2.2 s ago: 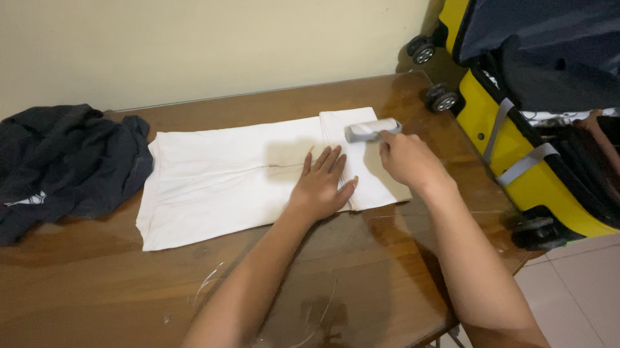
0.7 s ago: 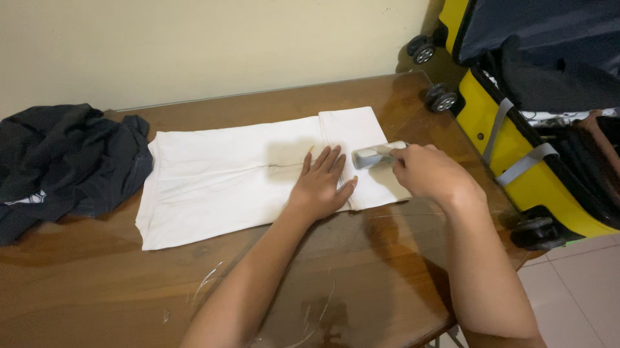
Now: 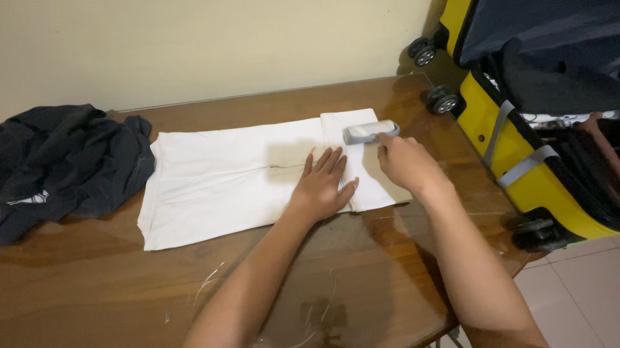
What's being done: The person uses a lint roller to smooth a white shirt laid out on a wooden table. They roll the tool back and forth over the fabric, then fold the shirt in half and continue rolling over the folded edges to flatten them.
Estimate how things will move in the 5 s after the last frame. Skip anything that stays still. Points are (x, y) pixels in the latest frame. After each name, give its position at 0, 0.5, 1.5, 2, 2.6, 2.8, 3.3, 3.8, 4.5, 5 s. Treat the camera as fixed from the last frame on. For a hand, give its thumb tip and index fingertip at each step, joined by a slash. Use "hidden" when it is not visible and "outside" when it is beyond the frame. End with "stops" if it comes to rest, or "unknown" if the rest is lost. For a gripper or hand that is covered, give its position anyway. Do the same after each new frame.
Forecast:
white shirt: (272, 177) (272, 177) (272, 177) (272, 177) (272, 177) (272, 177) (273, 176) (276, 163) (276, 158) (278, 156)
gray lint roller: (374, 137) (372, 137) (357, 144) (364, 161) (360, 151) (352, 138) (358, 145) (387, 131) (410, 155) (414, 162)
left hand: (355, 183)/(341, 159) (326, 163)/(317, 144) (322, 165)/(312, 147) (321, 165)/(311, 146) (321, 165)/(311, 147) (321, 165)/(311, 146) (314, 165)/(295, 144) (315, 152)/(293, 130) (363, 172)/(351, 148) (362, 170)/(350, 147)
right hand: (382, 149)/(379, 140) (380, 150)/(377, 143) (365, 159)/(362, 150) (378, 171)/(371, 165) (370, 161)/(366, 153) (359, 153)/(357, 143) (366, 156)/(363, 145) (399, 143)/(396, 132) (426, 162)/(419, 154) (427, 175)/(428, 166)

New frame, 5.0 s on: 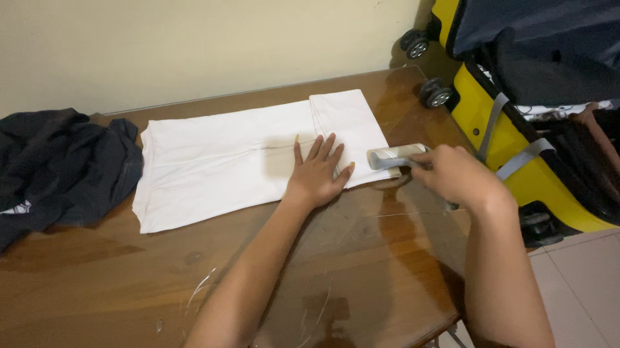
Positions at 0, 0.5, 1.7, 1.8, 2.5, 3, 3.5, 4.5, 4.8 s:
gray lint roller: (402, 159) (401, 157) (386, 138) (377, 139) (382, 154) (383, 156) (390, 173) (377, 146) (374, 150)
left hand: (350, 168)/(338, 145) (352, 169)/(338, 146) (345, 166)/(336, 144) (345, 166)/(335, 145) (343, 166)/(334, 144) (344, 166)/(335, 145) (343, 167)/(334, 145) (342, 168)/(332, 146) (321, 161)/(314, 138)
right hand: (415, 171)/(416, 162) (409, 178)/(408, 164) (396, 153)/(393, 146) (385, 152)/(384, 144) (393, 169)/(390, 157) (395, 173)/(392, 158) (405, 191)/(400, 175) (387, 160)/(385, 151) (381, 164)/(380, 153)

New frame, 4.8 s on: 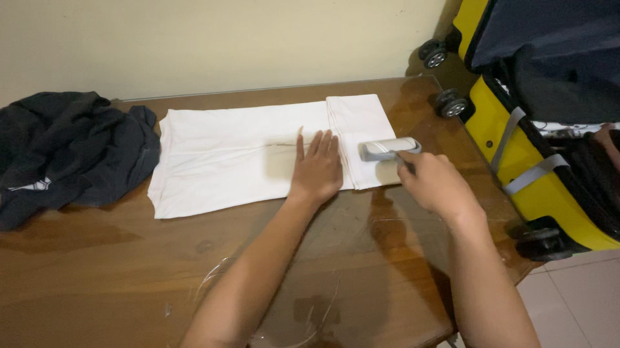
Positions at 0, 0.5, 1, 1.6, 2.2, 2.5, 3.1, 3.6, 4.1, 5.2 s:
white shirt: (281, 154) (281, 154) (281, 154) (281, 154) (281, 154) (281, 154) (286, 153) (290, 154) (296, 169) (268, 173)
gray lint roller: (393, 153) (375, 160) (378, 169) (383, 182) (377, 166) (378, 163) (428, 121) (430, 121) (424, 126) (424, 126)
left hand: (337, 161)/(331, 137) (329, 160)/(321, 140) (330, 160)/(322, 141) (330, 159)/(322, 140) (330, 160)/(322, 141) (334, 160)/(326, 139) (398, 188)/(388, 177) (402, 178)/(397, 178) (418, 230)/(409, 221) (307, 209)/(296, 186)
right hand: (400, 167)/(399, 156) (386, 176)/(380, 165) (390, 184)/(384, 173) (395, 196)/(389, 189) (386, 182)/(381, 171) (394, 179)/(390, 173) (433, 136)/(438, 121) (431, 136)/(442, 122) (408, 157)/(412, 141) (313, 146)/(310, 131)

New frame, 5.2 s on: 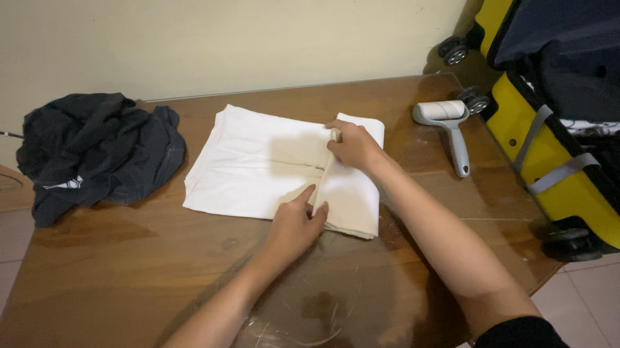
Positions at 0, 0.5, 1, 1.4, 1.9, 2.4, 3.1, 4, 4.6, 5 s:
gray lint roller: (447, 122) (447, 122) (447, 122) (447, 122) (447, 122) (447, 122) (447, 122) (447, 122) (439, 119) (415, 118)
left hand: (326, 207)/(314, 185) (321, 205)/(312, 195) (313, 202)/(305, 204) (313, 208)/(317, 187) (318, 210)/(311, 182) (334, 194)/(306, 168) (315, 131)/(307, 145) (344, 140)/(343, 126) (365, 170)/(361, 143) (322, 173)/(315, 149)
right hand: (331, 144)/(328, 129) (350, 130)/(353, 118) (343, 125)/(345, 122) (326, 168)/(329, 144) (360, 158)/(377, 137) (364, 141)/(367, 125) (355, 149)/(363, 129) (346, 179)/(345, 155) (437, 141)/(458, 127) (427, 133)/(437, 122)

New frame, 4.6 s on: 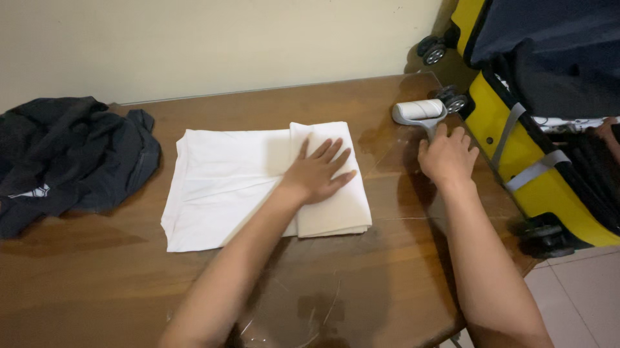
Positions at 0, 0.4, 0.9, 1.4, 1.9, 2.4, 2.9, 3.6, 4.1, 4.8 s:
gray lint roller: (424, 121) (400, 122) (356, 130) (352, 131) (358, 153) (355, 146) (339, 151) (333, 135) (339, 151) (337, 153)
left hand: (352, 175)/(347, 147) (309, 179)/(301, 154) stops
right hand: (423, 143)/(442, 129) (413, 136)/(422, 125) (364, 144)/(365, 131) (361, 148)/(360, 132) (372, 163)/(369, 150) (367, 164)/(367, 150) (352, 171)/(350, 148) (340, 154)/(342, 135) (349, 170)/(352, 151) (348, 172)/(351, 151)

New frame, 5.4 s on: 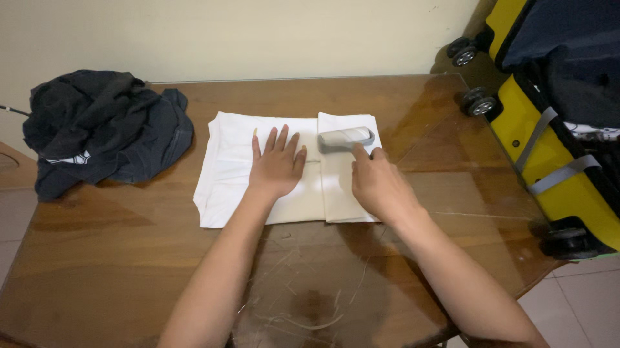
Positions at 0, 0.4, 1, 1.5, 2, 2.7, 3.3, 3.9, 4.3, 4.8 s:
gray lint roller: (350, 143) (346, 135) (341, 123) (348, 142) (369, 133) (389, 127) (385, 135) (390, 149) (378, 126) (378, 130)
left hand: (302, 153)/(295, 134) (304, 154)/(296, 134) (306, 153)/(297, 134) (306, 154)/(297, 134) (331, 168)/(331, 143) (372, 191)/(369, 165) (338, 166)/(329, 141) stops
right hand: (355, 164)/(358, 146) (355, 154)/(354, 135) (347, 148)/(351, 129) (355, 158)/(357, 144) (384, 147)/(381, 140) (395, 145)/(398, 125) (397, 154)/(395, 134) (404, 165)/(403, 147) (386, 151)/(388, 130) (385, 150)/(385, 129)

